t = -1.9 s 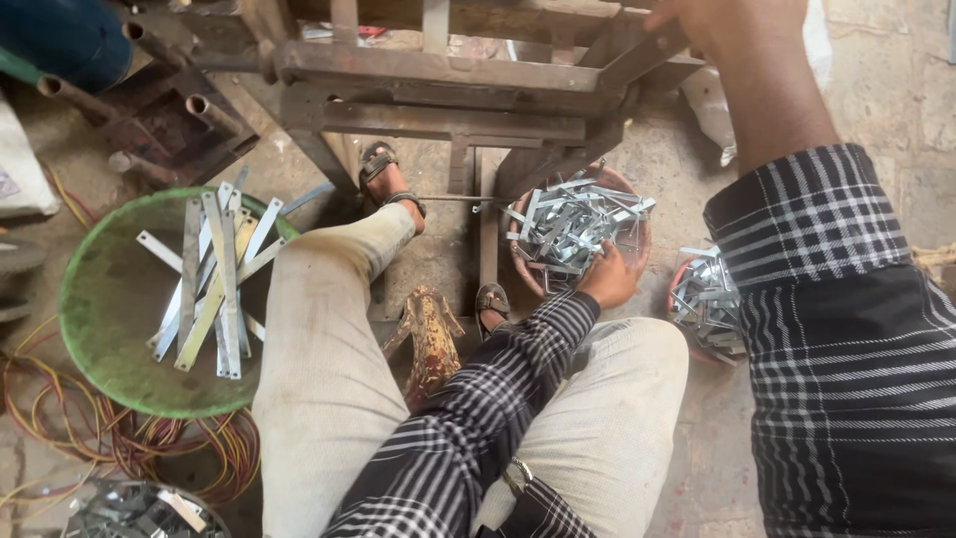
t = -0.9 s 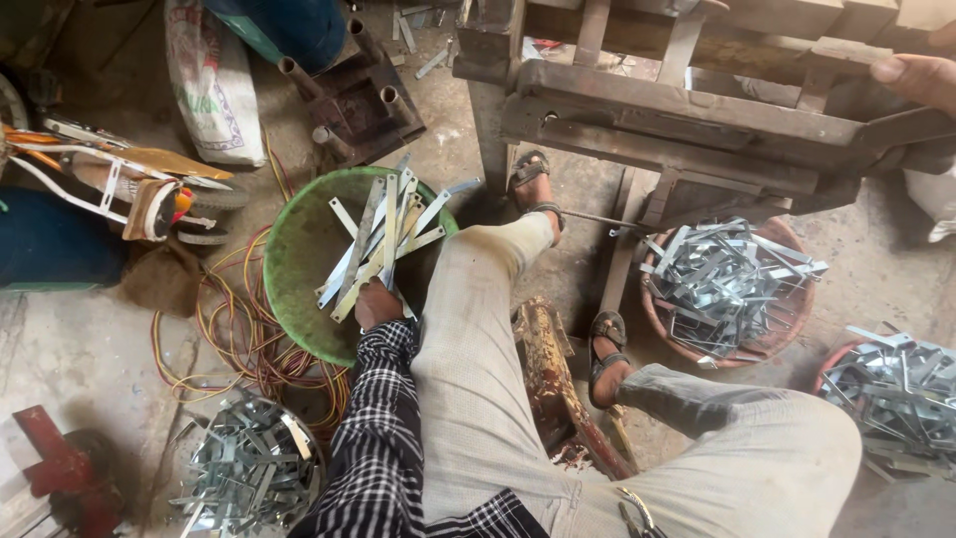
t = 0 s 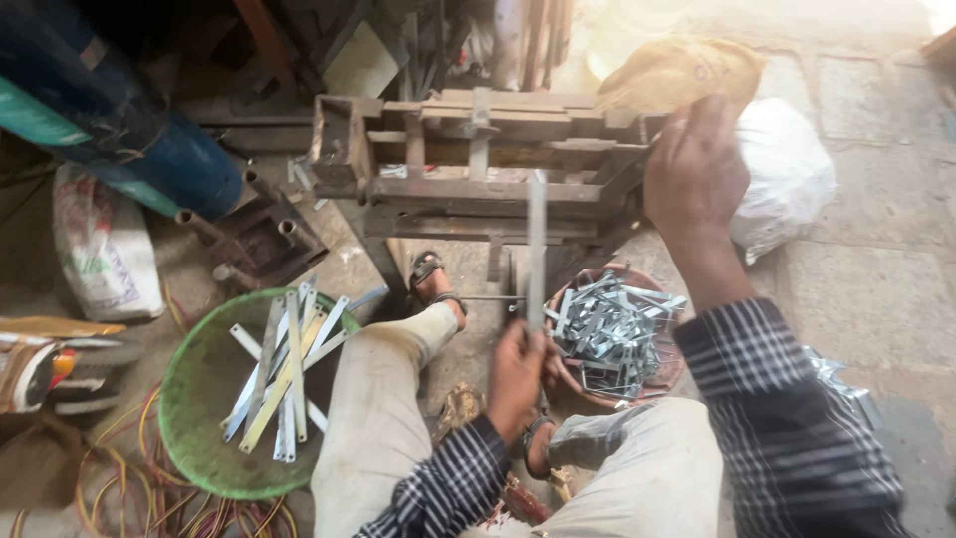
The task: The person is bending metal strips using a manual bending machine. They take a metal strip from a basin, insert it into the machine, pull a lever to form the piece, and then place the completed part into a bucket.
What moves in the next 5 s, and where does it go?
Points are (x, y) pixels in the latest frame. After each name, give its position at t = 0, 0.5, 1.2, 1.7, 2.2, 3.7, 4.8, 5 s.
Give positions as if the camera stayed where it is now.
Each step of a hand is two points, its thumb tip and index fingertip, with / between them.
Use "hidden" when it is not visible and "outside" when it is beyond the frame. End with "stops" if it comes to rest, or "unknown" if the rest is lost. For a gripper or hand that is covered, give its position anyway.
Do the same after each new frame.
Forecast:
bending machine lever: (645, 161) (638, 165) (644, 158) (640, 223) (606, 268) (635, 165) (639, 165) (646, 199)
silver metal strip: (536, 262) (561, 298) (555, 254) (561, 273) (561, 285) (559, 289) (558, 254) (558, 250)
left hand: (537, 332)/(546, 336) (563, 360)/(573, 365) (562, 300)/(570, 304) (555, 298)/(556, 297) (521, 295)/(527, 298) (568, 332)/(577, 311) (566, 277)/(571, 261) (565, 277)/(570, 263)
right hand: (680, 114)/(684, 116) (658, 124)/(635, 129) (663, 128)/(637, 126) (654, 230)/(645, 209) (605, 319)/(609, 303) (651, 130)/(649, 121) (656, 131)/(653, 124) (654, 182)/(653, 170)

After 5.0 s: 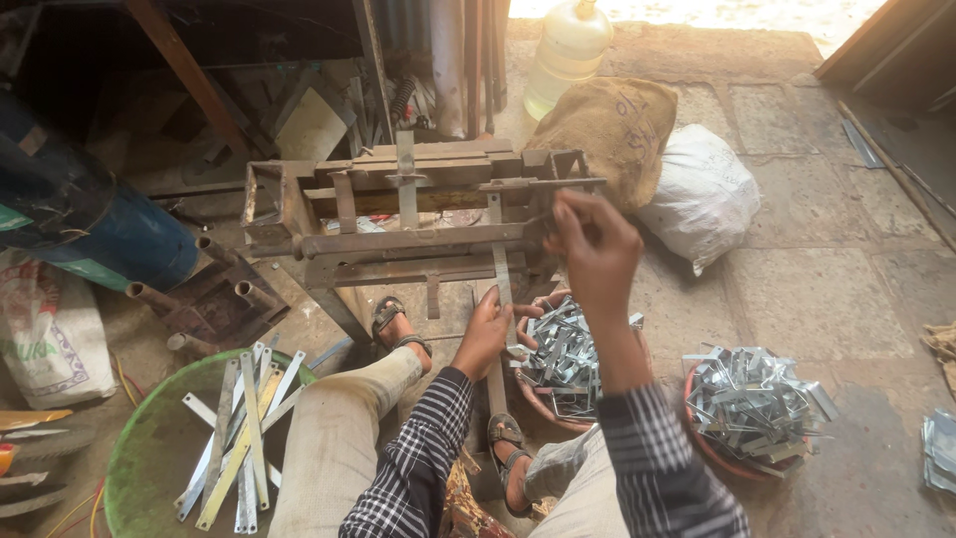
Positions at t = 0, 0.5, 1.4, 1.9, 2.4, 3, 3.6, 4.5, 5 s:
bending machine lever: (556, 224) (541, 291) (541, 185) (536, 189) (538, 192) (586, 185) (572, 187) (544, 192) (550, 194)
silver metal strip: (502, 278) (508, 294) (523, 232) (571, 358) hidden hidden hidden hidden hidden
grey metal strip: (254, 429) (254, 429) (254, 429) (254, 429) (254, 429) (254, 429) (226, 395) (459, 350) (504, 334)
left hand: (509, 303)/(515, 289) (473, 313)/(477, 306) (520, 297)/(521, 286) (588, 373)/(578, 370) (445, 369)/(439, 371) (281, 441)/(260, 443) (265, 443)/(266, 443) (477, 402)/(477, 391) (508, 378)/(510, 368)
right hand: (559, 209)/(558, 198) (548, 346)/(546, 337) (548, 172)/(550, 151) (551, 171)/(547, 160) (553, 170)/(551, 159) (621, 179)/(613, 162) unknown

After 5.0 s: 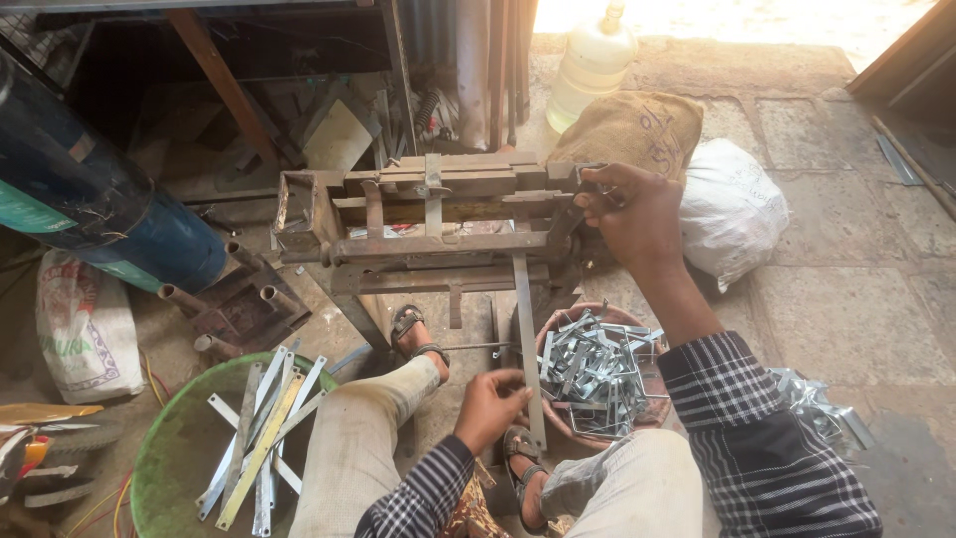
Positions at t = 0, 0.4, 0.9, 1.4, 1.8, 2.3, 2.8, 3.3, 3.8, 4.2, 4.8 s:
bending machine lever: (577, 209) (576, 209) (574, 210) (580, 241) (573, 293) (571, 283) (582, 219) (576, 212) (572, 214) (580, 241) (563, 311)
grey metal strip: (527, 347) (528, 322) (529, 314) (525, 308) (537, 327) (537, 327) (539, 258) (533, 330) (526, 290) (527, 288) (534, 311)
left hand: (529, 390)/(530, 381) (532, 370)/(537, 363) (529, 357)/(533, 351) (527, 354)/(528, 346) (504, 347)/(508, 345) (500, 309)/(503, 285) (539, 277)/(530, 264) (534, 359)/(546, 362) (529, 306)/(541, 311) (528, 305)/(542, 310) (495, 324)/(506, 328)
right hand: (583, 196)/(583, 174) (582, 194)/(582, 172) (582, 194)/(581, 173) (584, 246)/(586, 217) (583, 343)/(584, 333) (588, 329)/(585, 307) (586, 201)/(581, 169) (583, 201)/(579, 167) (590, 207)/(579, 173) (576, 237)/(584, 234) (563, 362)/(563, 352)

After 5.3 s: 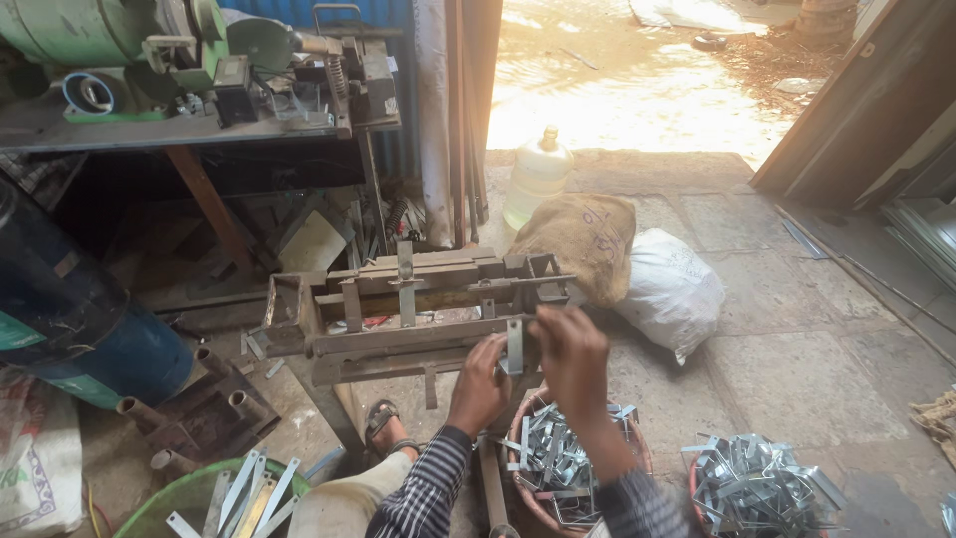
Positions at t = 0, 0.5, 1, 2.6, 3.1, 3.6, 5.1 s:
bending machine lever: (535, 326) (525, 305) (526, 293) (565, 296) hidden hidden (530, 300)
grey metal strip: (514, 347) (486, 353) (511, 488) hidden hidden hidden hidden
yellowish metal strip: (254, 511) (254, 511) (254, 511) (254, 511) (207, 481) (172, 456) (501, 388)
left hand: (499, 370)/(505, 337) (501, 395)/(503, 388) (520, 507)/(511, 497) (271, 528)/outside outside (223, 475)/(228, 473) (498, 382)/(510, 382)
right hand: (536, 325)/(537, 312) (525, 283)/(526, 273) (523, 274)/(525, 267) (564, 306)/(567, 292) unknown

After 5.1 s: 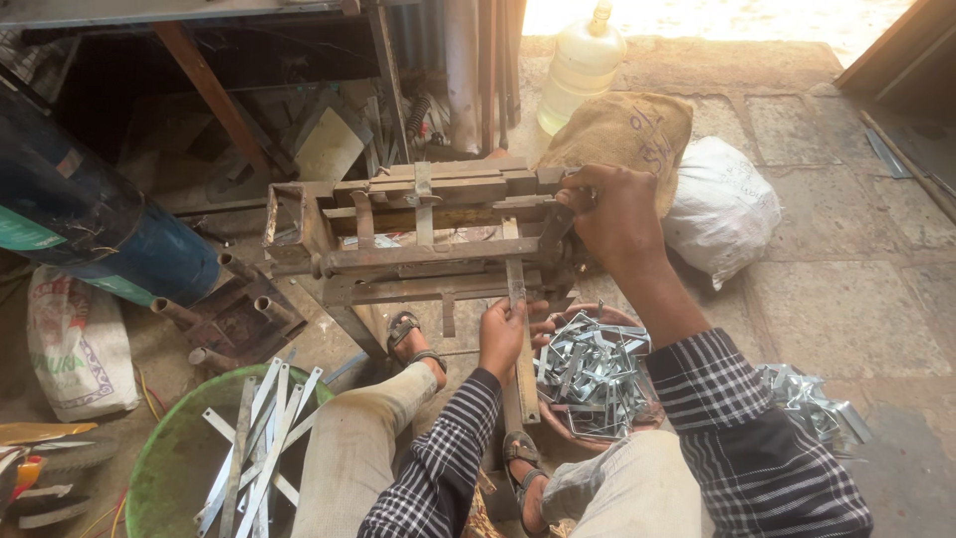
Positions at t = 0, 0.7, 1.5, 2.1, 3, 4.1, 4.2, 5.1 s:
bending machine lever: (562, 218) (561, 289) (563, 293) (565, 224) (557, 219) (562, 233) (564, 249) (564, 278)
yellowish metal strip: (520, 321) (532, 342) (532, 342) (538, 240) (519, 342) (516, 300) (516, 299) (532, 292)
left hand: (520, 303)/(534, 303) (502, 303)/(509, 299) (486, 317)/(495, 285) (525, 260)/(520, 253) (517, 366)/(538, 369) (513, 314)/(531, 310) (513, 314)/(531, 312) (489, 318)/(495, 308)
right hand: (560, 194)/(564, 183) (571, 323)/(570, 320) (569, 331)/(572, 318) (562, 196)/(565, 184) (564, 191)/(567, 180) (563, 209)/(561, 201) (570, 241)/(565, 228) (580, 305)/(577, 282)

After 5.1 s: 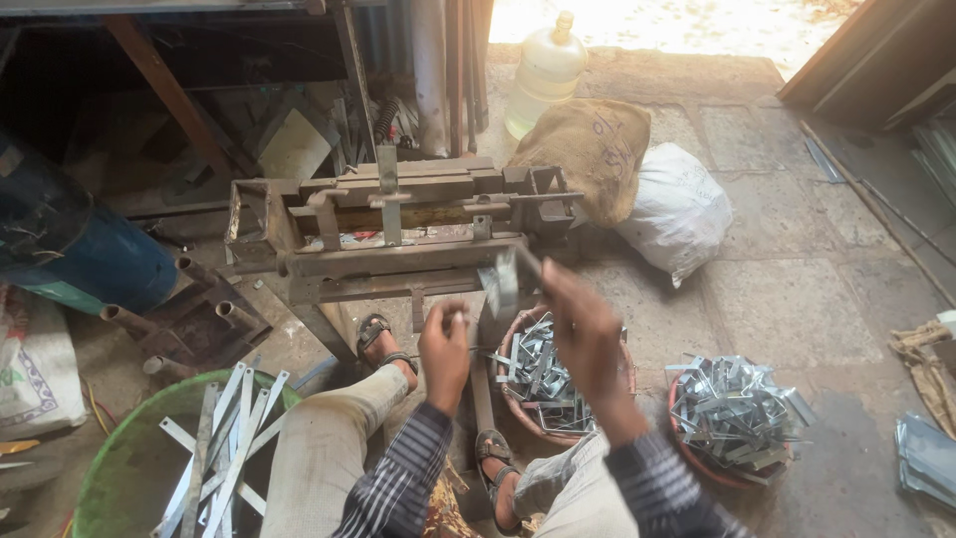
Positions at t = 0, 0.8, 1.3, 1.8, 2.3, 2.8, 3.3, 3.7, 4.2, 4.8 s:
bending machine lever: (532, 269) (522, 207) (519, 208) (519, 208) (563, 197) (582, 211) (558, 200) (532, 210) stops
yellowish metal strip: (500, 284) (520, 333) (582, 353) hidden hidden hidden hidden hidden hidden hidden
pale silver metal strip: (236, 466) (236, 466) (236, 466) (236, 466) (236, 466) (237, 420) (207, 336) (328, 332) (460, 360) (483, 311)
left hand: (459, 314)/(465, 304) (517, 362)/(517, 360) (582, 380)/(571, 364) (374, 378)/(368, 372) (258, 465)/(238, 466) (269, 471)/(260, 469) (266, 388)/(244, 386) (371, 375)/(382, 365) (477, 393)/(480, 385) (490, 337)/(488, 322)
right hand: (547, 296)/(544, 272) (537, 197)/(531, 173) (531, 199)/(525, 175) (536, 200)/(526, 173) (562, 211)/(555, 189) (584, 198)/(584, 191) (571, 196)/(569, 176) (552, 201)/(543, 175) (533, 201)/(528, 172) (534, 204)/(530, 173)

